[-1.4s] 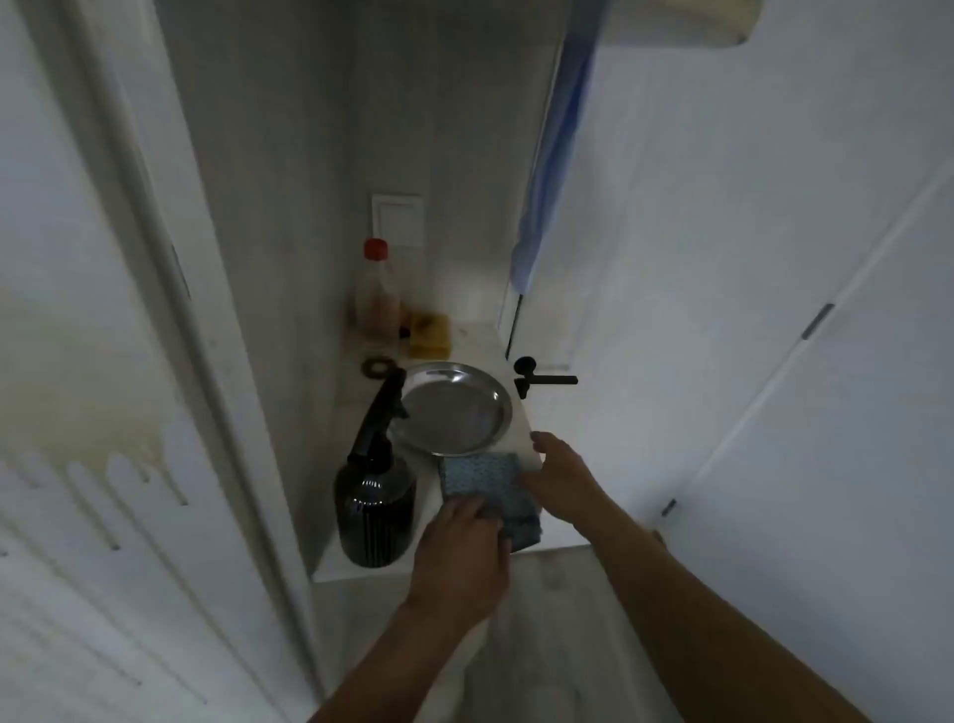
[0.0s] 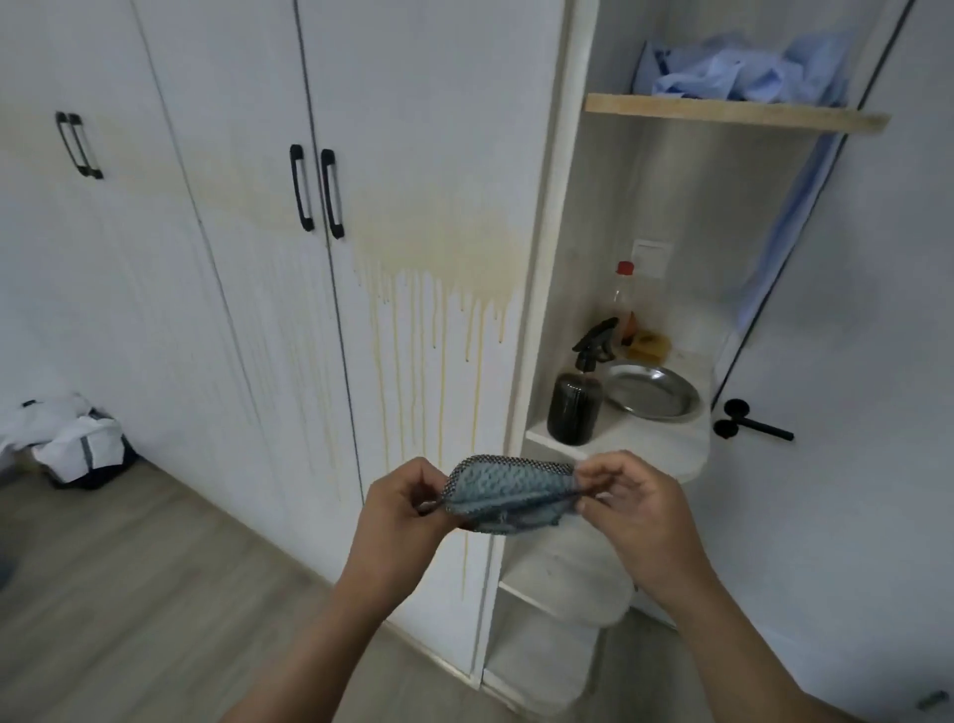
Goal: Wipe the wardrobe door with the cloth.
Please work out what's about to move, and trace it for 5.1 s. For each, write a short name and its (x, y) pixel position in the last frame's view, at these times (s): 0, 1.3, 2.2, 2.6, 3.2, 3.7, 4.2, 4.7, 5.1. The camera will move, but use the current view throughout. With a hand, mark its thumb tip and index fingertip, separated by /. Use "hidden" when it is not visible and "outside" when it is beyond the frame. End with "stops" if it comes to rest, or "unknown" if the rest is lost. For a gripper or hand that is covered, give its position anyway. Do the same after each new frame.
blue-grey textured cleaning cloth: (510, 493) (434, 483) (435, 537) (453, 548) (413, 605) (442, 598) (435, 524) (409, 487) (363, 488)
left hand: (468, 512)/(455, 510) (402, 393)/(444, 402) (391, 487)/(417, 479) (395, 514)/(399, 471) (377, 545)/(407, 540) (392, 614)/(413, 573) (363, 510)/(360, 520) (331, 479)/(338, 491) (301, 436)/(342, 435)
right hand: (575, 503)/(577, 482) (469, 411)/(450, 436) (449, 546)/(444, 526) (493, 546)/(459, 515) (441, 559)/(434, 556) (461, 570)/(445, 544) (497, 521)/(461, 515) (484, 467)/(462, 490) (394, 470)/(404, 449)

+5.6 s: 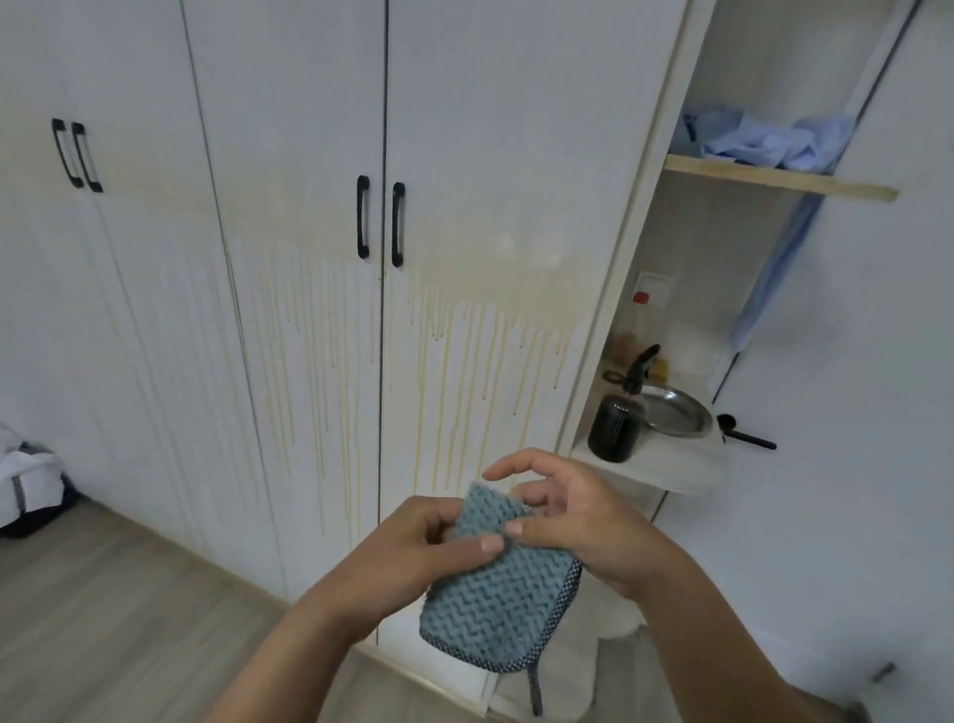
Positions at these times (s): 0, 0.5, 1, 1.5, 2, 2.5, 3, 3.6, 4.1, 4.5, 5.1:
blue-grey textured cleaning cloth: (498, 589) (462, 460) (473, 409) (499, 382) (589, 276) (568, 254) (581, 206) (575, 179) (559, 230) (534, 280) (510, 267)
left hand: (498, 536)/(511, 532) (450, 421)/(463, 424) (468, 374)/(476, 380) (489, 392)/(503, 380) (421, 275)/(424, 278) (396, 236)/(387, 250) (381, 228)/(353, 182) (383, 253)/(352, 176) (383, 252)/(353, 177) (382, 252)/(355, 179) (369, 310)/(351, 223)
right hand: (502, 521)/(491, 475) (465, 446)/(442, 435) (488, 398)/(464, 393) (507, 381)/(495, 374) (589, 283)/(596, 266) (580, 260)/(580, 250) (601, 220)/(595, 196) (587, 200)/(583, 174) (578, 238)/(571, 224) (547, 281)/(545, 280) (529, 259)/(526, 259)

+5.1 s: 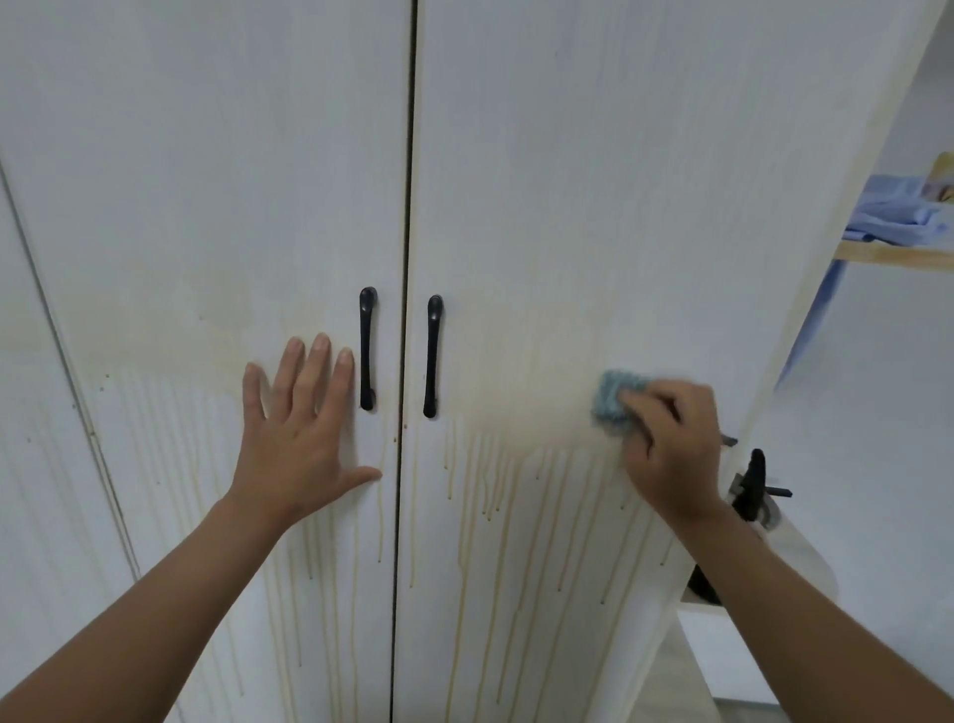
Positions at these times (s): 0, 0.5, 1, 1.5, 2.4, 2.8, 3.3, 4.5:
blue-grey textured cleaning cloth: (617, 400) (575, 444) (568, 413) (529, 397) (534, 267) (477, 332) (461, 358) (469, 354)
right hand: (656, 391)/(636, 385) (596, 434)/(588, 430) (588, 402)/(583, 397) (553, 398)/(543, 390) (567, 293)/(547, 261) (503, 333)/(491, 321) (483, 354)/(478, 347) (483, 358)/(474, 351)

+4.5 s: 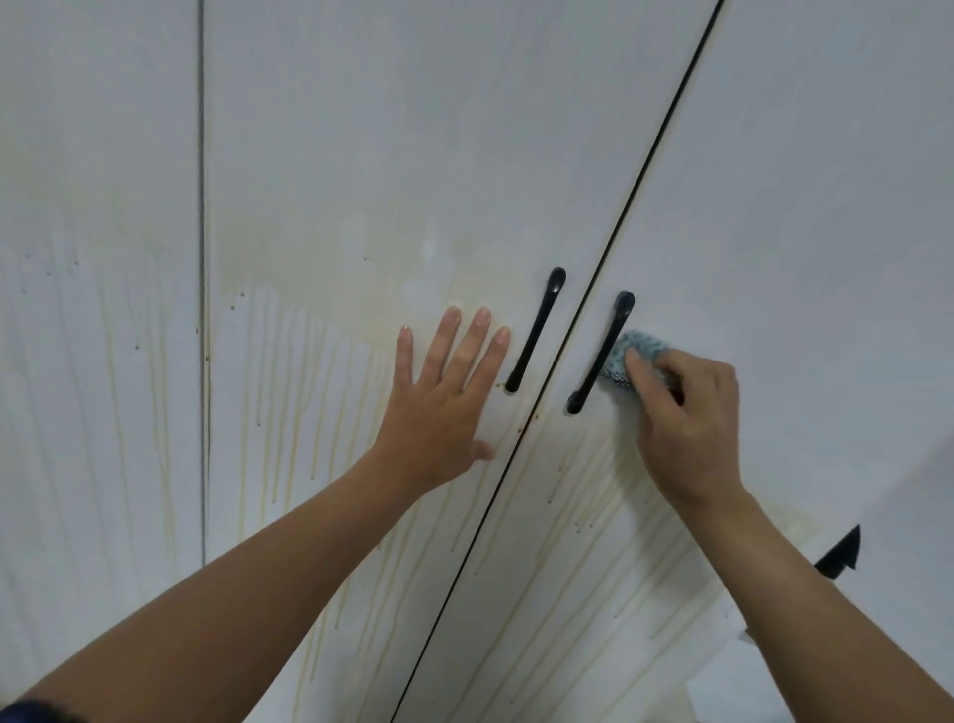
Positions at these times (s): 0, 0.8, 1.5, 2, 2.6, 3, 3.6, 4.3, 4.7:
blue-grey textured cleaning cloth: (630, 359) (546, 414) (530, 477) (641, 380) (605, 442) (683, 465) (660, 475) (616, 526) (877, 475)
left hand: (492, 458)/(490, 329) (492, 457)/(492, 330) (485, 457)/(491, 327) (472, 495)/(480, 358) (477, 491)/(476, 358) (478, 484)/(477, 361) (478, 488)/(481, 360) (474, 485)/(476, 361) (465, 515)/(473, 395)
right hand: (649, 368)/(635, 357) (567, 421)/(560, 403) (559, 472)/(552, 460) (661, 397)/(652, 381) (617, 445)/(616, 436) (727, 489)/(722, 452) (692, 486)/(675, 477) (640, 532)/(630, 521) (889, 519)/(890, 475)

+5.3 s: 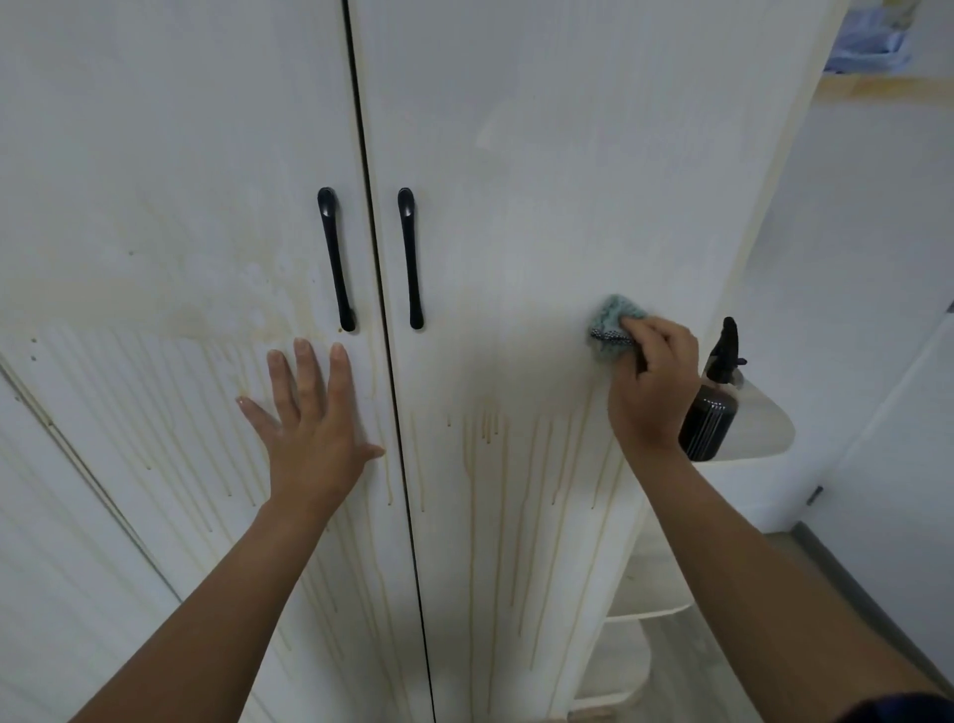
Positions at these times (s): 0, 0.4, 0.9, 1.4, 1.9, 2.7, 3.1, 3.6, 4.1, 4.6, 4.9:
blue-grey textured cleaning cloth: (613, 326) (644, 374) (638, 354) (609, 423) (698, 323) (607, 447) (628, 424) (564, 453) (538, 474) (510, 449) (566, 439)
right hand: (642, 346)/(629, 322) (662, 376)/(664, 351) (658, 373)/(649, 359) (630, 428)/(620, 425) (712, 354)/(704, 327) (616, 469)/(610, 459) (638, 441)/(638, 418) (578, 472)/(570, 451) (552, 492)/(543, 474) (527, 463)/(519, 449) (569, 448)/(581, 430)

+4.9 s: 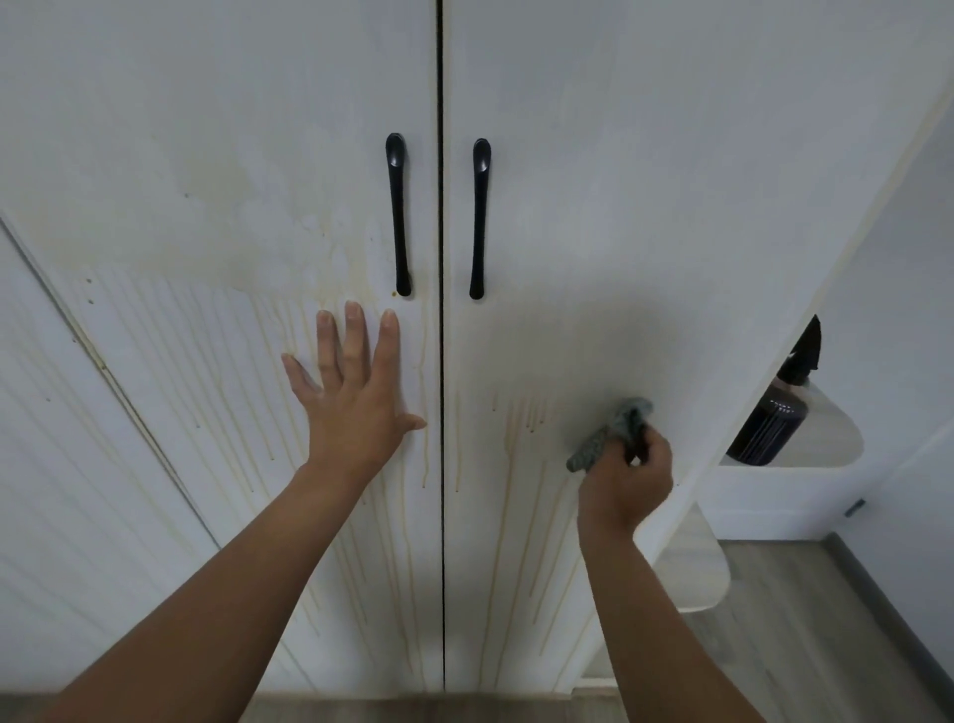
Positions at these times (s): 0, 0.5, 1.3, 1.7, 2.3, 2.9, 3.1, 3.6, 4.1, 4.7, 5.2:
blue-grey textured cleaning cloth: (617, 429) (557, 458) (580, 382) (500, 467) (452, 466) (442, 472) (450, 472) (450, 484) (498, 455) (481, 506) (561, 421)
left hand: (423, 430)/(378, 312) (422, 431)/(378, 312) (424, 432)/(379, 312) (425, 432)/(378, 314) (426, 430)/(379, 314) (423, 427)/(379, 320) (414, 436)/(369, 342) (406, 501)/(379, 435) (413, 525)/(373, 433) (428, 504)/(374, 429) (438, 533)/(383, 461)
right hand: (620, 439)/(634, 421) (564, 473)/(563, 454) (590, 405)/(586, 377) (519, 461)/(510, 458) (467, 455)/(463, 461) (460, 462)/(454, 466) (466, 474)/(459, 470) (472, 473)/(470, 480) (522, 451)/(512, 450) (494, 505)/(487, 501) (574, 425)/(568, 418)

